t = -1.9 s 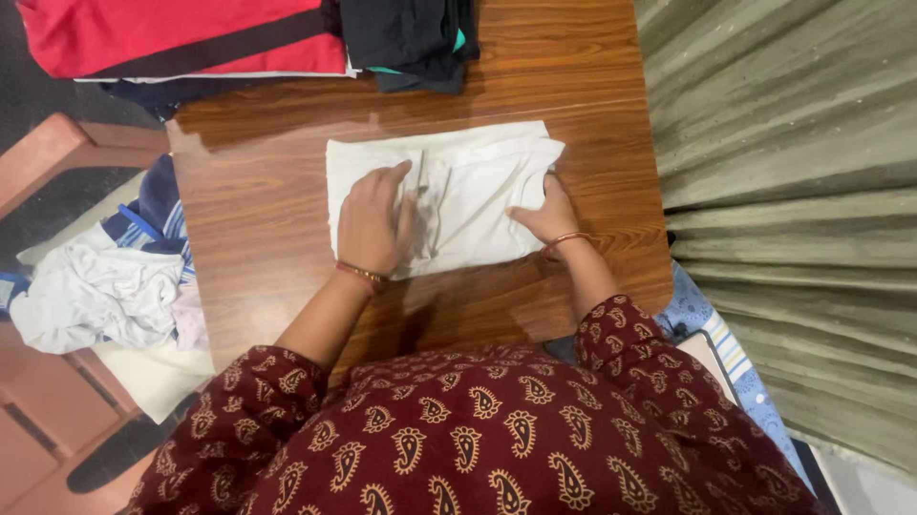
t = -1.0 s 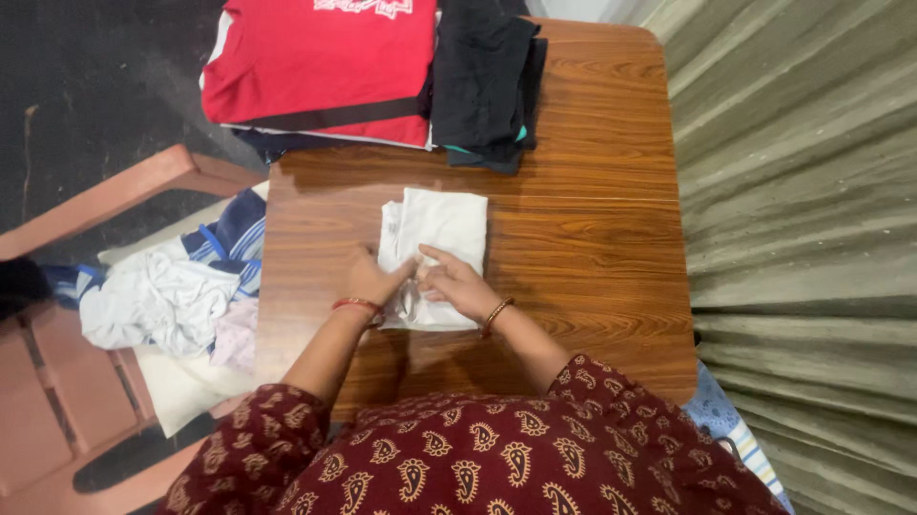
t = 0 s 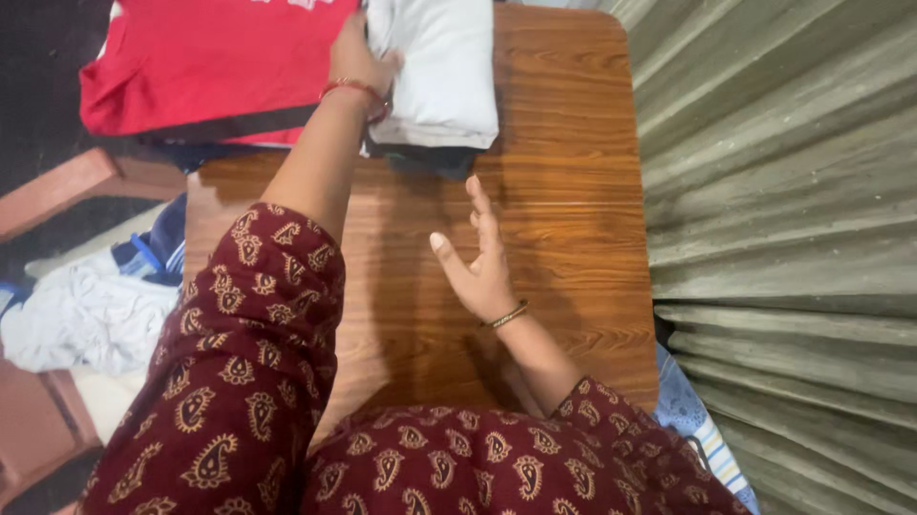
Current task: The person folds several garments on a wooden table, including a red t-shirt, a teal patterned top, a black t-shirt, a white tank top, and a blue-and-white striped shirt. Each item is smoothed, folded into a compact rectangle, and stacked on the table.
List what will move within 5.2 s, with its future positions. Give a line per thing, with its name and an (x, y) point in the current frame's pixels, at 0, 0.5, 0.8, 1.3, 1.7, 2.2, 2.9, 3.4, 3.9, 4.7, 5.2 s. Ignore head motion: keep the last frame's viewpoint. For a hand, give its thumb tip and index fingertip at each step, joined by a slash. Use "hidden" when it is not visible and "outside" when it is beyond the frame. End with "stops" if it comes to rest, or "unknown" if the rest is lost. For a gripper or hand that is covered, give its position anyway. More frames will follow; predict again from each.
folded white garment: (434, 69) (502, 241) stops
white tank top: (79, 318) (79, 318) (79, 318) (79, 318) (86, 337) outside (400, 305) (432, 276) (415, 292) (373, 316) (393, 223)
left hand: (391, 53)/(365, 17) (270, 227)/(245, 198) (140, 374)/(112, 359) (113, 379)/(82, 352) (124, 360)/(88, 347) outside (369, 250)/(349, 193) (465, 375)/(457, 344) (488, 317)/(483, 303) (377, 217)/(360, 208) unknown
right hand: (438, 238)/(475, 178) (287, 294)/(299, 222) (127, 397)/(117, 331) (10, 463)/outside (19, 455)/outside (99, 422)/(103, 346) (527, 337)/(542, 304) (529, 331)/(531, 292) (515, 313)/(517, 307) (504, 374)/(495, 367) (553, 323)/(549, 323)

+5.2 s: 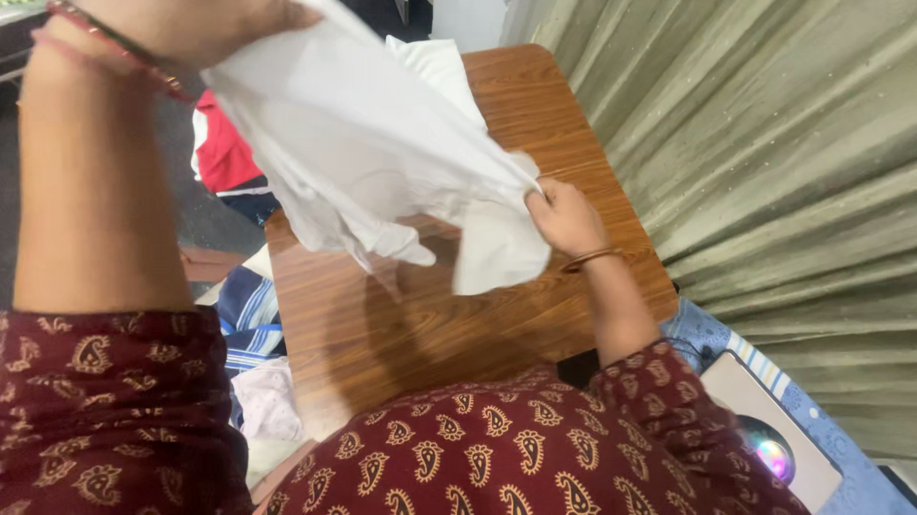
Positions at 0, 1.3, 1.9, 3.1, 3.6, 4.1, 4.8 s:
white tank top: (380, 150) (424, 222) (393, 148) (455, 127) (424, 153) (413, 122) (420, 138)
right hand: (523, 199)/(523, 208) (545, 257)/(556, 270) (590, 185)/(561, 184) (640, 144)/(575, 138) (616, 152)/(592, 143) (660, 126)/(655, 94) (586, 116)/(626, 51)

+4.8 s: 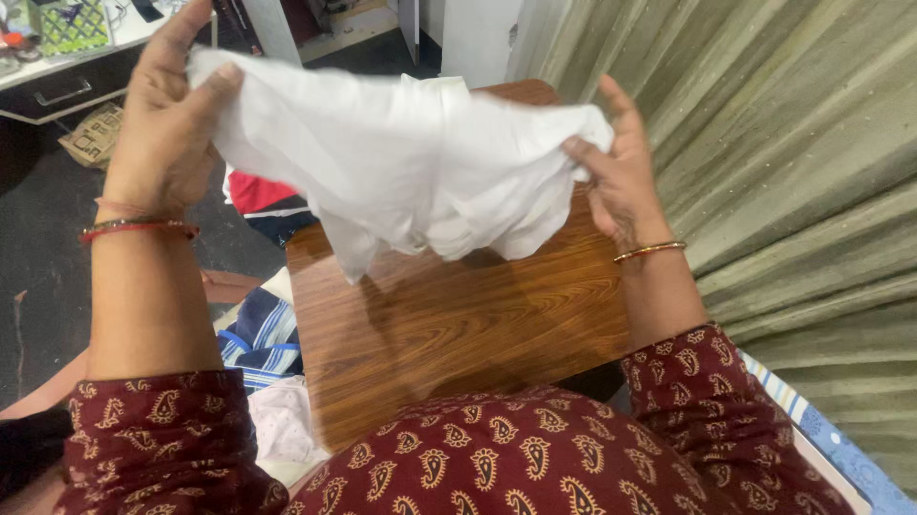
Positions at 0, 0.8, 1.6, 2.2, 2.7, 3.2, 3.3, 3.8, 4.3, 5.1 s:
white tank top: (408, 160) (434, 140) (451, 149) (469, 161) (437, 230) (449, 242) (450, 245) (460, 256) (449, 261) (448, 259)
left hand: (229, 66)/outside (199, 40)/(193, 50) (269, 97)/(266, 60) (212, 62)/(217, 55) (281, 141)/(284, 141) (315, 242)/(322, 230) (325, 270)/(331, 259) (417, 249)/(416, 229) (395, 240)/(362, 211) (372, 276)/(345, 250)
right hand: (562, 139)/(598, 81) (656, 141)/(667, 94) (645, 126)/(661, 105) (819, 98)/(813, 90) (624, 162)/(624, 153) (603, 233)/(590, 231) (604, 253)/(592, 260) (491, 258)/(501, 227) (508, 238)/(530, 211) (515, 274)/(535, 249)

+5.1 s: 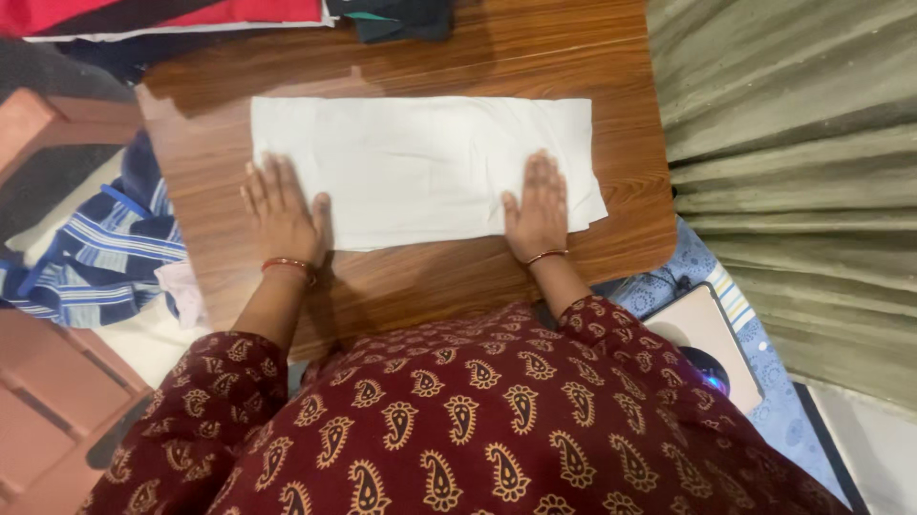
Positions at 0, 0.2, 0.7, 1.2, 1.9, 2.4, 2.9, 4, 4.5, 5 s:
white tank top: (423, 169) (436, 183) (449, 198) (492, 193) (500, 179) (485, 186) (476, 168) (474, 196) outside outside
left hand: (322, 191)/(278, 153) (301, 208)/(247, 172) (357, 190)/(342, 158) (543, 189)/(528, 130) (497, 180)/(504, 130) (456, 173)/(397, 117) (458, 165)/(426, 117) (488, 194)/(479, 180) outside (267, 48)/outside
right hand: (508, 191)/(536, 156) (487, 211)/(525, 175) (438, 232)/(467, 192) (553, 195)/(550, 181) (496, 178)/(508, 136) (553, 165)/(585, 130) (552, 171)/(571, 140) (525, 174)/(522, 152) (482, 130)/(472, 99) (346, 149)/(341, 109)

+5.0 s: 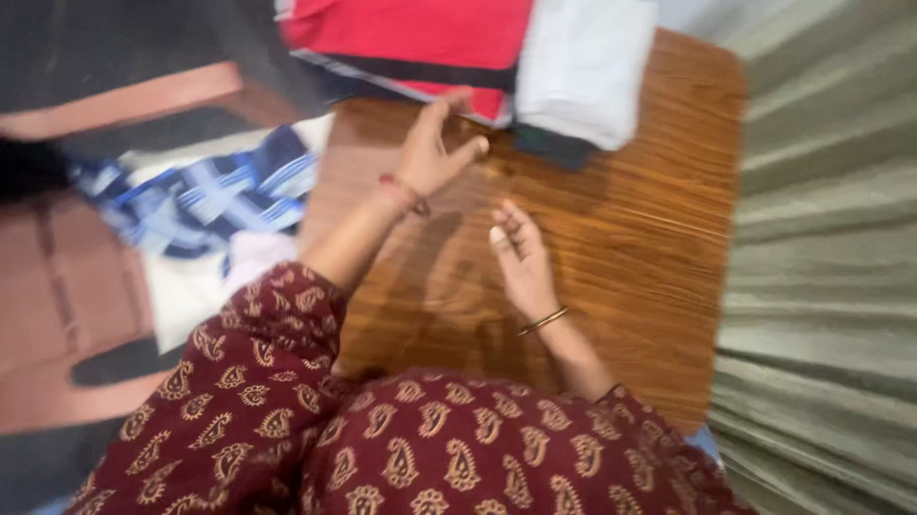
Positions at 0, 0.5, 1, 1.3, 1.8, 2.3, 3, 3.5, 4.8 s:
pale pink underwear: (258, 262) (258, 262) (258, 268) (242, 275) (289, 186) (509, 264) (549, 251) (587, 240) (573, 271)
left hand: (483, 142)/(463, 93) (242, 266)/(229, 247) (267, 264)/(244, 227) (261, 252)/(256, 254) (323, 203)/(341, 184) (484, 274)/(488, 249) (506, 331)/(498, 305) (519, 169)/(526, 157) (562, 263)/(573, 241)
right hand: (499, 232)/(506, 201) (257, 234)/(254, 191) (247, 261)/(244, 229) (255, 256)/(250, 223) (413, 220)/(413, 197) (570, 279)/(583, 264) (611, 238)/(648, 212) (710, 253)/(732, 248) (578, 291)/(564, 275)

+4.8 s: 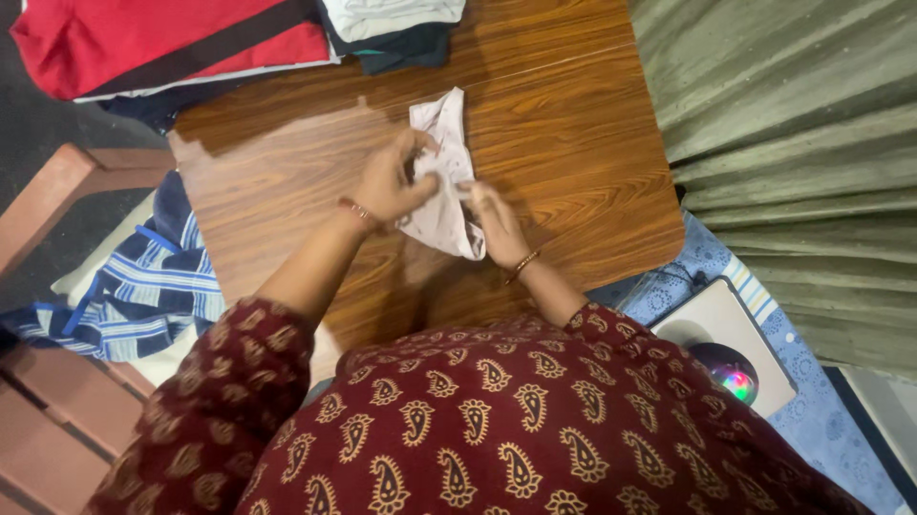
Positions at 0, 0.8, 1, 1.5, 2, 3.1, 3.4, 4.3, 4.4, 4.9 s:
pale pink underwear: (444, 179) (457, 185) (455, 169) (464, 161) outside (323, 17) stops
blue-and-white striped shirt: (136, 286) (136, 286) (136, 286) (136, 286) (136, 286) (136, 286) (136, 286) (133, 284) (116, 287) (50, 369)
left hand: (435, 176)/(434, 148) (438, 223)/(435, 208) (434, 179)/(416, 149) (459, 181)/(462, 114) outside (198, 239)/(155, 224) (124, 349)/(64, 348) (105, 285)/(89, 274) (106, 290)/(92, 279) (35, 357)/(14, 333)
right hand: (479, 192)/(461, 184) (467, 217)/(467, 208) (472, 149)/(476, 147) (465, 168)/(488, 119) (521, 121)/(554, 63) (305, 259)/(280, 207) (176, 345)/(144, 300) (131, 344)/(104, 298) (124, 340)/(102, 291) (94, 311)/(84, 302)

